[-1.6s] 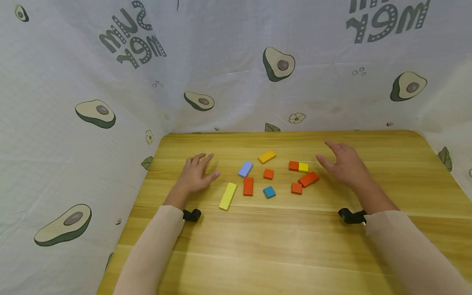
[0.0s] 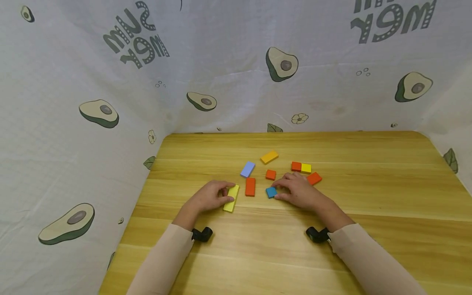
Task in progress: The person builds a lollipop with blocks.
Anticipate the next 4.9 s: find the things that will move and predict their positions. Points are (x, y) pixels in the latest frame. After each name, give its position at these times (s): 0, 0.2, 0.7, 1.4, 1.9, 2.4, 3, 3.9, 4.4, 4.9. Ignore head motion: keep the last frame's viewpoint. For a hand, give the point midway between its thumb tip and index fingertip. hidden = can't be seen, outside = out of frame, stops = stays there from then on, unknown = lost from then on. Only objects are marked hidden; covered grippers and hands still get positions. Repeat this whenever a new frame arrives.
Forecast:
long yellow block: (232, 198) (236, 202) (247, 205) (267, 208) (270, 206) stops
blue square block: (271, 193) (271, 192) (272, 190) (274, 184) (275, 183) (272, 184) stops
left hand: (243, 193) (246, 199) (258, 209) (276, 211) (280, 205) (280, 203) (281, 203) (281, 203) (281, 204) (283, 197)
right hand: (282, 193) (283, 193) (283, 192) (286, 187) (285, 184) (283, 184) (284, 185) (283, 186) (283, 186) (303, 173)

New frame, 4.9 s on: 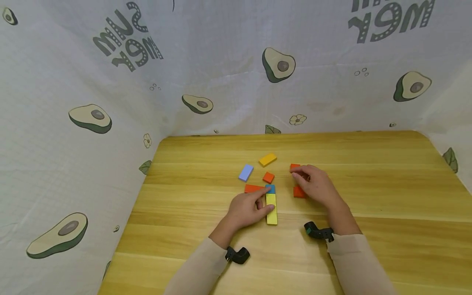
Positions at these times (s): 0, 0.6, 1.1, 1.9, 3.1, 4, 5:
red rectangular block: (312, 182) (311, 182) (309, 181) (294, 179) (270, 185) stops
right hand: (302, 175) (326, 181) (325, 182) (310, 179) (287, 187) stops

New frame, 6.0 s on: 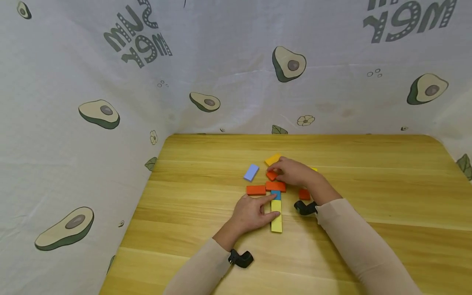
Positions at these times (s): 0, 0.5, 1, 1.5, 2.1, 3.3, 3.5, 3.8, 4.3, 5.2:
red square block: (304, 194) (304, 194) (304, 194) (304, 194) (304, 194) (305, 194) (298, 186) (285, 175) (279, 177) (280, 177)
right hand: (281, 176) (281, 175) (281, 177) (280, 177) (280, 177) (315, 198) (309, 190) (296, 178) (290, 176) (291, 178)

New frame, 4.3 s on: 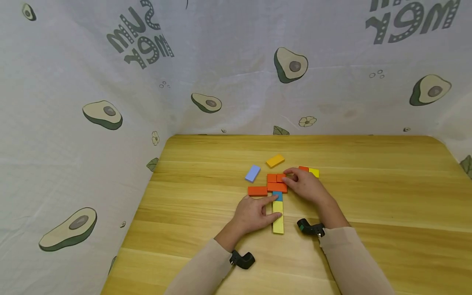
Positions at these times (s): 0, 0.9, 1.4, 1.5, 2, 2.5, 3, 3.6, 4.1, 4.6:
red rectangular block: (257, 191) (257, 191) (257, 191) (257, 191) (257, 192) (255, 194) (259, 184) (262, 174) stops
left hand: (288, 207) (289, 207) (287, 205) (284, 201) (264, 191) (262, 193) (267, 185) (270, 175) stops

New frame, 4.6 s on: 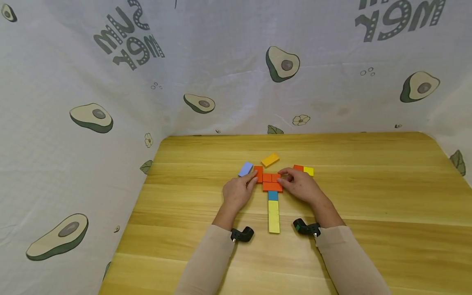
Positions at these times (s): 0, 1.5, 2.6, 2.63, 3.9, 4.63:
orange rectangular block: (271, 160) (270, 161) (287, 171) (288, 171) (286, 174) (286, 175)
right hand: (287, 178) (284, 157) (297, 172) (297, 172) (296, 173) (310, 171)

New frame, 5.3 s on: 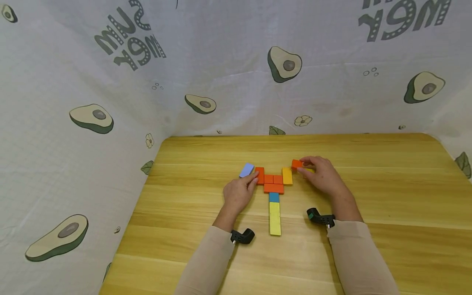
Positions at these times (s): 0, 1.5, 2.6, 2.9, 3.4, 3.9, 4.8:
red square block: (297, 165) (268, 171) stops
yellow square block: (310, 172) (310, 172) (310, 172) (310, 172) (310, 173) (306, 170) (284, 166)
right hand: (309, 165) (280, 169) (289, 164) (311, 161) (321, 174) (318, 173) (296, 168)

